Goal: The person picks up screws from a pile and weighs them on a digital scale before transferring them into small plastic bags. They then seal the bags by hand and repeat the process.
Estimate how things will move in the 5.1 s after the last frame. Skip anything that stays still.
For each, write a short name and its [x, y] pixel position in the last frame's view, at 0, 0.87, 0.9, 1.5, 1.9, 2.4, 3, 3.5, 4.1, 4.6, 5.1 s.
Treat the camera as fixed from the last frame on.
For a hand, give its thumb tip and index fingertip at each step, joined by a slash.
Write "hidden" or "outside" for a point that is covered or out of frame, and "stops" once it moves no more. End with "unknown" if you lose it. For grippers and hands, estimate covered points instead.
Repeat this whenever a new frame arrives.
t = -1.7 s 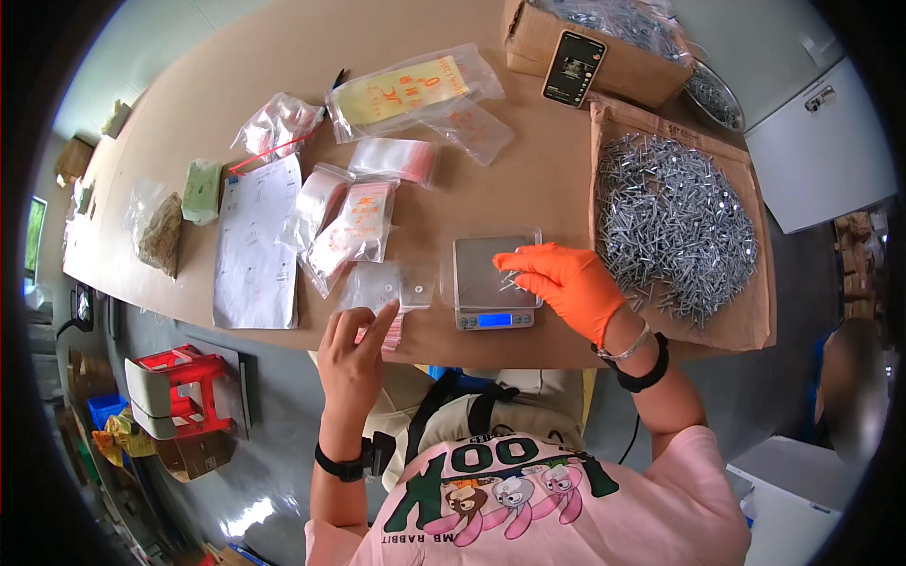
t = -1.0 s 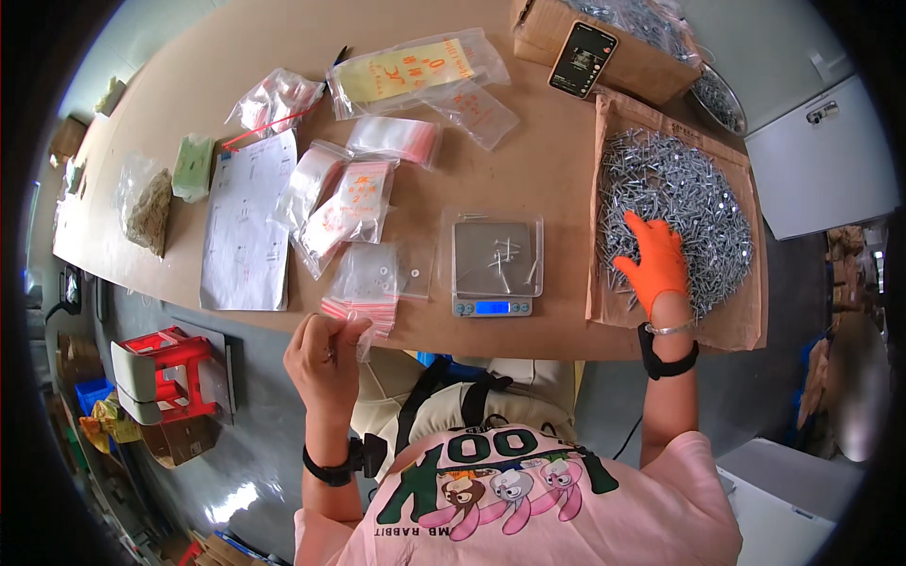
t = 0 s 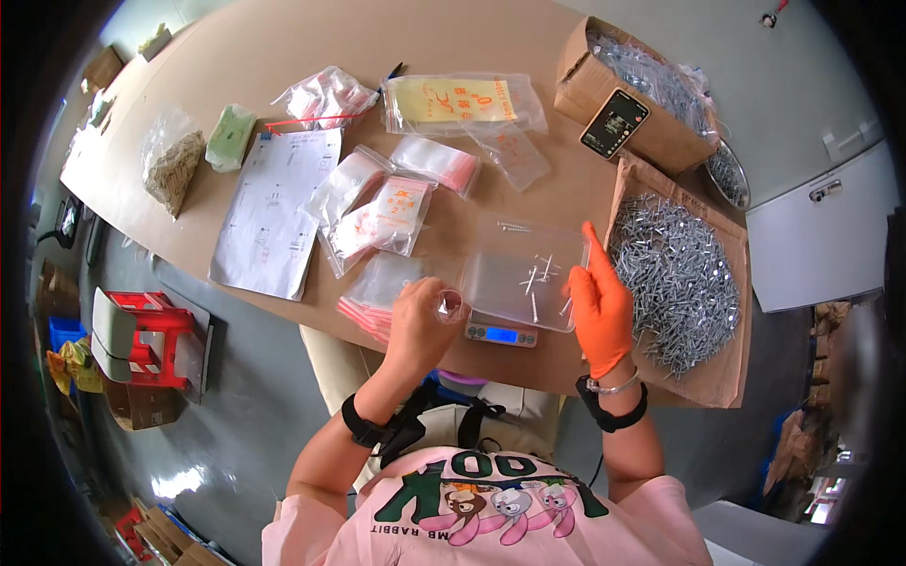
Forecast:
clear plastic weighing tray: [524, 275] [519, 269] [519, 270] [510, 288] stops
small clear zip bag: [449, 306] [455, 309] [457, 310] [435, 325] [466, 324] [468, 348] [452, 374] hidden hidden hidden hidden
small clear zip bag: [441, 288] [441, 288] [441, 288] [441, 288] [441, 288] [441, 288] [441, 288] [441, 288] [439, 282] [423, 336] [429, 351]
small bunch of silver screws: [538, 277] [458, 302] [458, 304] [434, 329] [463, 325] [463, 351] hidden hidden hidden hidden hidden
small bunch of silver screws: hidden hidden hidden hidden hidden hidden hidden hidden [559, 285] [522, 286] [522, 286]
left hand: [460, 310]/[450, 300] [478, 322]/[473, 302] [479, 322]/[475, 301] [484, 342]/[437, 317] [465, 330]/[460, 320] [446, 340]/[444, 335] [447, 376]/[445, 370] [446, 386]/[449, 377] [422, 323]/[439, 303] [398, 330]/[407, 326] [443, 321]/[427, 307]
right hand: [577, 275]/[591, 229] [574, 276]/[582, 236] [573, 277]/[583, 235] [547, 280]/[556, 254] [469, 355]/[482, 311] [505, 351]/[503, 339] [486, 385]/[487, 376] [608, 307]/[611, 278] [576, 288]/[570, 271] [565, 305]/[562, 278] [614, 303]/[633, 279]

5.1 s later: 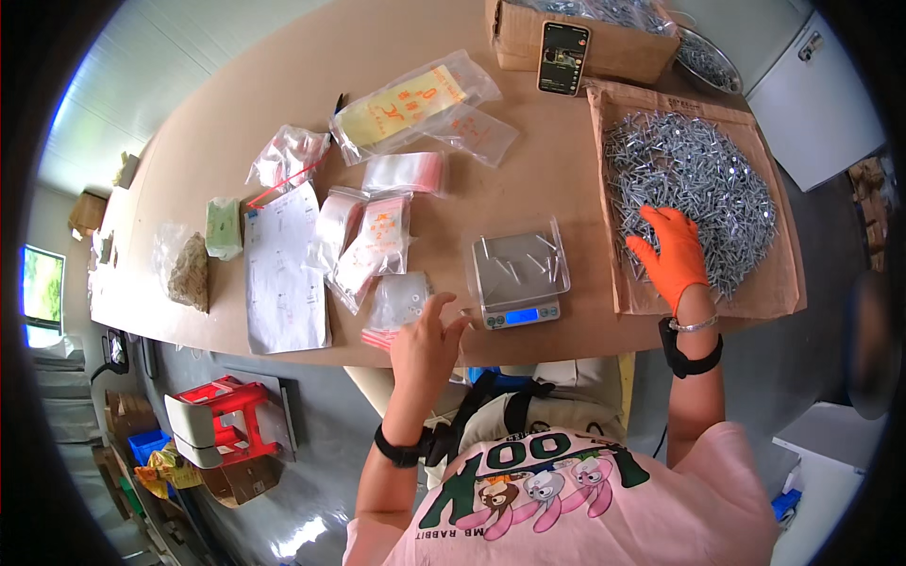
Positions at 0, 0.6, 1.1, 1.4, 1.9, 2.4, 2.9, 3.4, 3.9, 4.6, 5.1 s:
clear plastic weighing tray: [517, 265] [517, 265] [517, 265] [517, 265] [517, 265] [517, 265] [515, 246] [480, 274] [526, 266] [508, 272] [508, 272]
small clear zip bag: [456, 354] [456, 353] [446, 321] [449, 331] [448, 329] [439, 316] [453, 310] [471, 305] [456, 320] [503, 348] [512, 354]
small bunch of silver screws: [517, 263] [517, 263] [517, 263] [517, 263] [517, 263] [517, 263] [533, 241] [448, 307] [471, 318] [511, 347] [512, 354]
left hand: [464, 320]/[445, 311] [461, 320]/[440, 324] [465, 307]/[454, 286] [450, 324]/[448, 316] [453, 326]/[451, 315] [469, 315]/[447, 312] [482, 304]/[463, 292] [488, 302]/[471, 288] [507, 309]/[463, 308] [491, 338]/[487, 335] [494, 347]/[491, 340]
right hand: [632, 242]/[644, 209] [656, 246]/[655, 240] [638, 240]/[631, 231] [568, 253]/[557, 245] [577, 254]/[565, 227] [573, 253]/[583, 219] [576, 238]/[573, 183] [571, 263]/[565, 192] [574, 239]/[573, 197] [531, 336]/[525, 325] [534, 338]/[527, 328]

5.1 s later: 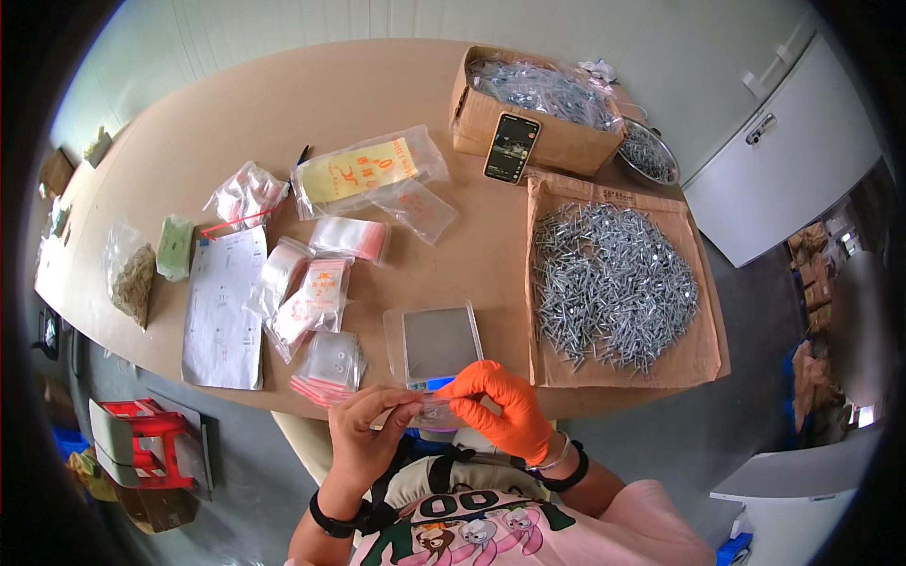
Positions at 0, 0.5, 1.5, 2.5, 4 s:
small clear zip bag: hidden hidden hidden [318, 366] [291, 383]
small bunch of silver screws: hidden hidden [604, 325] [477, 327] [431, 340]
left hand: [417, 408]/[414, 401] [430, 429]/[425, 420] [365, 428]/[370, 404] [333, 373]/[338, 358] [309, 373]/[289, 380]
right hand: [454, 402]/[447, 392] [446, 426]/[443, 419] [600, 329]/[599, 319] [491, 327]/[486, 315] [511, 332]/[500, 311]

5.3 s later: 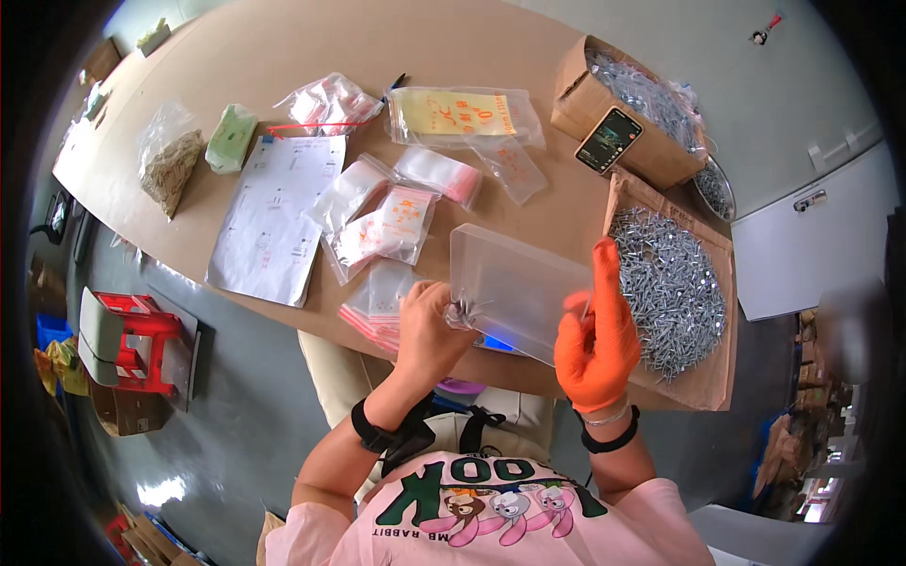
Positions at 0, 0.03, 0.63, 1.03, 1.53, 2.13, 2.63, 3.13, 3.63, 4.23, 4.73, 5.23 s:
small clear zip bag: [459, 314] [459, 314] [448, 318] [475, 345] [478, 356] hidden hidden hidden hidden hidden hidden hidden
small clear zip bag: [445, 308] [445, 308] [445, 308] [445, 308] [445, 308] [445, 308] [445, 308] [445, 308] [444, 314] [449, 327] [450, 327] [486, 327]
small bunch of silver screws: [464, 308] [461, 312] [445, 322] [472, 348] hidden hidden hidden hidden hidden hidden hidden hidden
small bunch of silver screws: hidden hidden hidden hidden hidden hidden [627, 326] [638, 302] [512, 297] [503, 287] stops
left hand: [470, 322]/[465, 304] [471, 323]/[466, 304] [466, 341]/[443, 323] [454, 346]/[453, 340] [468, 357]/[467, 350] [421, 396]/[420, 396] [453, 403]/[463, 390] [406, 345]/[425, 320] [424, 336]/[428, 325] [439, 372]/[443, 336] [435, 352]/[440, 339] [487, 374]/[492, 356]
right hand: [584, 306]/[602, 249] [587, 308]/[604, 251] [511, 323]/[541, 278] [503, 348]/[500, 335] [498, 362]/[499, 350] [575, 344]/[609, 311] [627, 331]/[630, 317] [639, 314]/[635, 300] [538, 300]/[523, 288] [630, 308]/[637, 284] [508, 306]/[510, 295] [515, 338]/[496, 326]

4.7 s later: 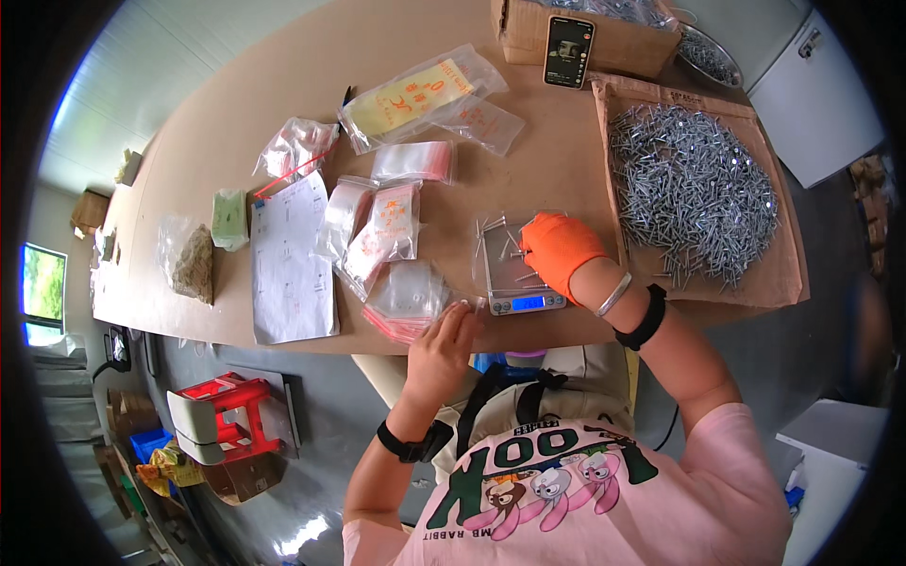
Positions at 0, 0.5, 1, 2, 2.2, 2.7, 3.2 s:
small clear zip bag: [469, 306] [476, 301] [461, 309] [435, 347] [418, 365] [423, 345] [420, 344]
left hand: [472, 332]/[471, 318] [512, 343]/[506, 325] [494, 362]/[488, 318] [417, 358]/[424, 347] [426, 354]/[410, 362] [435, 340]/[419, 336] [439, 337]/[427, 325]
right hand: [532, 260]/[532, 249] [527, 297]/[504, 292] [683, 206]/[698, 172] [546, 245]/[548, 238] [639, 202]/[645, 178] [564, 249]/[562, 241] [540, 265]/[538, 263]

